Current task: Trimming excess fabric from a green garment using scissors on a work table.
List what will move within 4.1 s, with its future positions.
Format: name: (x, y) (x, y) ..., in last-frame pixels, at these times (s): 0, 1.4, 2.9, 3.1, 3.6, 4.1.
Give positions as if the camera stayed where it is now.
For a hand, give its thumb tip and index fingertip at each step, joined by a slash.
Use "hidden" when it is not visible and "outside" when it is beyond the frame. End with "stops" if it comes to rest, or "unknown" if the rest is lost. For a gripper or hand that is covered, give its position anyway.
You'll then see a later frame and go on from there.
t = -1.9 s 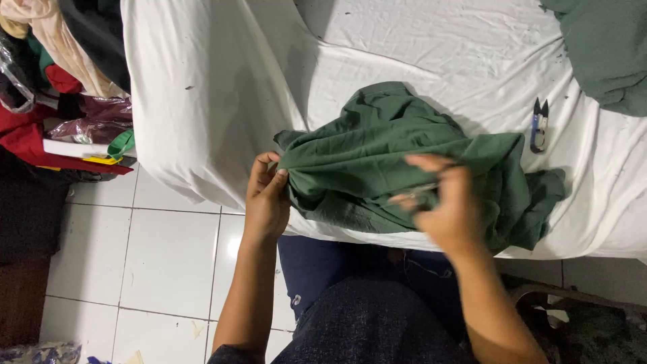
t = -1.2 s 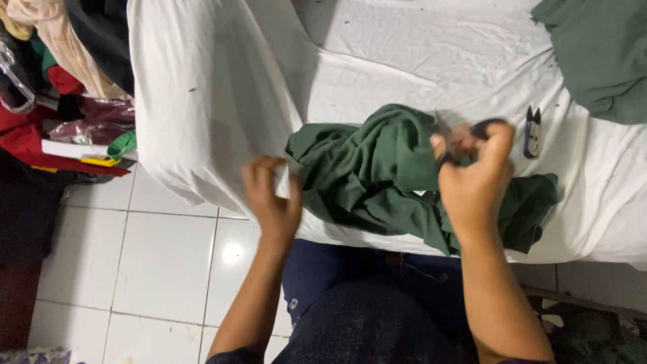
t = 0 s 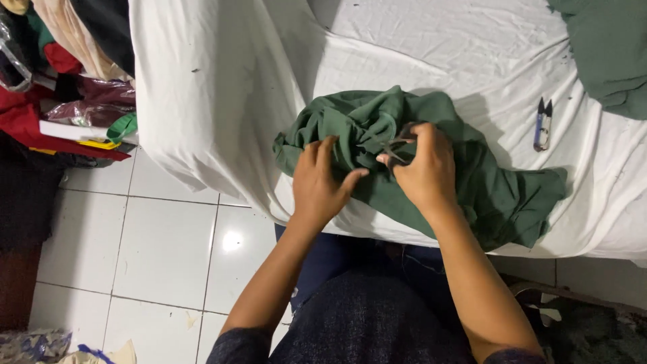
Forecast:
green short-sleeved shirt: (404, 162) (404, 166) (432, 179) (442, 174) (406, 164) (404, 165)
black-handled scissors: (396, 150) (455, 148) (468, 181) (443, 217) (581, 127) (461, 212)
left hand: (367, 171)/(334, 136) (304, 167)/(305, 160) (362, 154)/(374, 159) (388, 147)/(399, 150) (282, 32)/(272, 37) (356, 182)/(351, 171)
right hand: (382, 162)/(409, 138) (421, 153)/(439, 148) (447, 172)/(480, 171) (392, 215)/(440, 199) (511, 120)/(549, 115) (476, 231)/(485, 205)

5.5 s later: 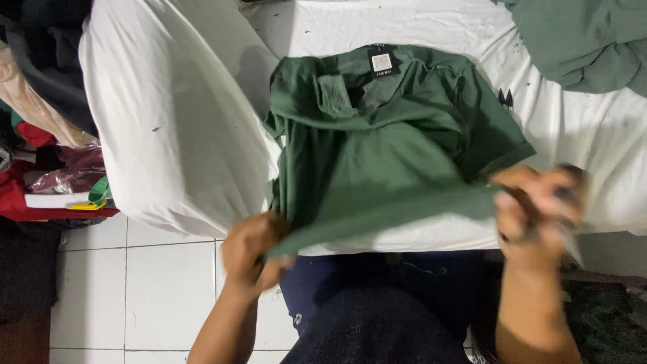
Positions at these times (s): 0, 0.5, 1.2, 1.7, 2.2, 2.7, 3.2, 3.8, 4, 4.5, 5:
green short-sleeved shirt: (384, 147) (382, 192) (391, 177) (390, 162) (392, 158) (390, 161) (396, 165) (371, 155) (372, 154) (377, 129) (379, 131)
black-handled scissors: (558, 222) (530, 290) (536, 237) (424, 186) (405, 205) (465, 210) (542, 209) (461, 207) (457, 204) (517, 175) (465, 185)
left hand: (289, 259)/(276, 245) (267, 328)/(291, 302) (277, 231)/(270, 220) (333, 206)/(323, 186) (336, 219)/(329, 208) (302, 249)/(296, 257) (275, 195)/(271, 200) (301, 219)/(272, 196) (280, 202)/(274, 199) (276, 195)/(280, 199) (350, 189)/(356, 201)
right hand: (504, 197)/(530, 194) (505, 303)/(514, 294) (515, 243)/(535, 228) (403, 198)/(431, 165) (390, 207)/(406, 197) (439, 202)/(465, 195) (512, 201)/(542, 195) (443, 216)/(469, 202) (446, 210)/(463, 193) (491, 169)/(518, 154) (446, 189)/(483, 173)

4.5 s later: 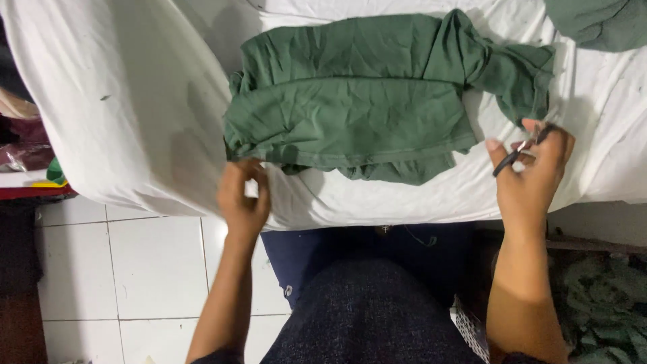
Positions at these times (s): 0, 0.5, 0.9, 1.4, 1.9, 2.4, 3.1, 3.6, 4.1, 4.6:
green short-sleeved shirt: (369, 96) (371, 97) (366, 96) (361, 96) (358, 97) stops
black-handled scissors: (522, 149) (463, 158) (487, 180) (459, 180) (456, 193) (439, 191) (436, 193) (429, 200) (386, 190) (407, 177)
left hand: (257, 174)/(261, 178) (339, 164)/(346, 176) (287, 162)/(297, 169) (312, 166)/(313, 175) (261, 154)/(269, 160) (364, 179)/(364, 188) (314, 173)/(335, 175) (381, 178)/(315, 140) (373, 195)/(330, 164) (384, 197)/(350, 154)
right hand: (493, 141)/(526, 124) (442, 162)/(484, 145) (457, 175)/(474, 165) (429, 187)/(467, 168) (430, 199)/(449, 184) (413, 192)/(427, 190) (412, 205)/(422, 184) (419, 203)/(434, 199) (379, 187)/(391, 177) (389, 180)/(407, 168)

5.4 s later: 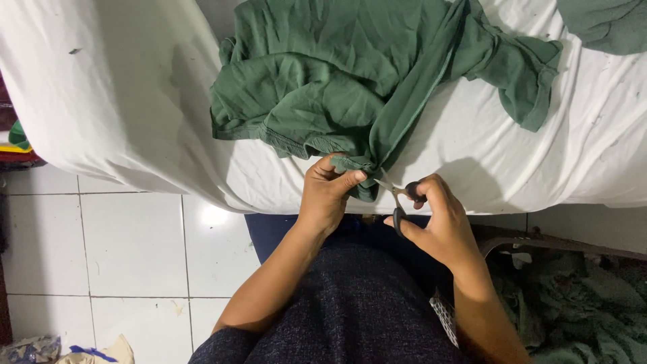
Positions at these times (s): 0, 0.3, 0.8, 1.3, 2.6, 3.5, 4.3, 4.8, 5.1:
black-handled scissors: (396, 193) (395, 191) (415, 190) (401, 193) (415, 197) (412, 200) (414, 197) (408, 197) (408, 196)
left hand: (365, 173)/(355, 165) (372, 178)/(361, 168) (369, 174)/(347, 136) (367, 176)/(358, 165) (373, 183)/(368, 174) (373, 188)/(363, 176) (367, 185)/(364, 178) (368, 185)/(366, 179) (370, 181)/(366, 174)
right hand: (394, 213)/(414, 201) (398, 213)/(417, 199) (405, 200)/(428, 201) (404, 215)/(427, 202) (424, 216)/(441, 201) (416, 225)/(440, 209) (427, 217)/(448, 201) (424, 218)/(442, 200) (416, 210)/(436, 200)

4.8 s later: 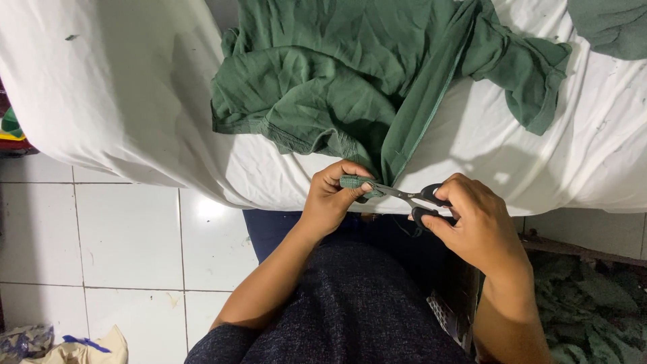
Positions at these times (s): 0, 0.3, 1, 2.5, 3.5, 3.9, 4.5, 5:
black-handled scissors: (410, 198) (410, 197) (411, 189) (392, 212) (400, 210) (404, 203) (404, 200) (415, 190)
left hand: (371, 185)/(369, 179) (372, 181)/(368, 173) (363, 168)/(359, 165) (366, 179)/(358, 179) (363, 177)/(356, 175) (364, 178)/(358, 176) (365, 179)/(359, 178) (377, 183)/(371, 178)
right hand: (426, 219)/(444, 202) (418, 211)/(439, 202) (398, 205)/(423, 204) (379, 229)/(392, 230) (399, 214)/(419, 219) (398, 209)/(422, 212) (402, 203)/(425, 212) (391, 190)/(432, 189)

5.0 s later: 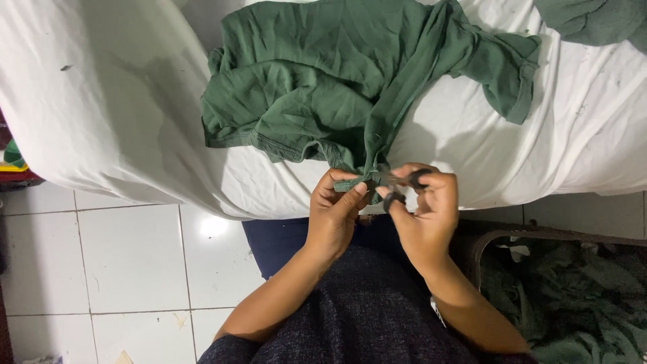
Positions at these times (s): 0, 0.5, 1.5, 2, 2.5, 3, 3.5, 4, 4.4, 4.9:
black-handled scissors: (400, 185) (419, 169) (404, 176) (400, 215) (396, 214) (396, 212) (393, 208) (385, 183) (384, 151) (380, 126)
left hand: (364, 182)/(358, 177) (365, 180)/(355, 169) (374, 187)/(366, 166) (366, 181)/(356, 157) (368, 186)/(355, 157) (369, 186)/(355, 157) (365, 180)/(351, 151) (353, 160)/(332, 126) (342, 144)/(322, 111) (339, 137)/(326, 107)
right hand: (378, 188)/(416, 183) (392, 174)/(419, 170) (386, 181)/(413, 179) (388, 230)/(417, 226) (394, 230)/(415, 227) (395, 225)/(416, 222) (382, 223)/(410, 219) (371, 196)/(394, 199) (364, 165)/(388, 167) (364, 135)/(383, 130)

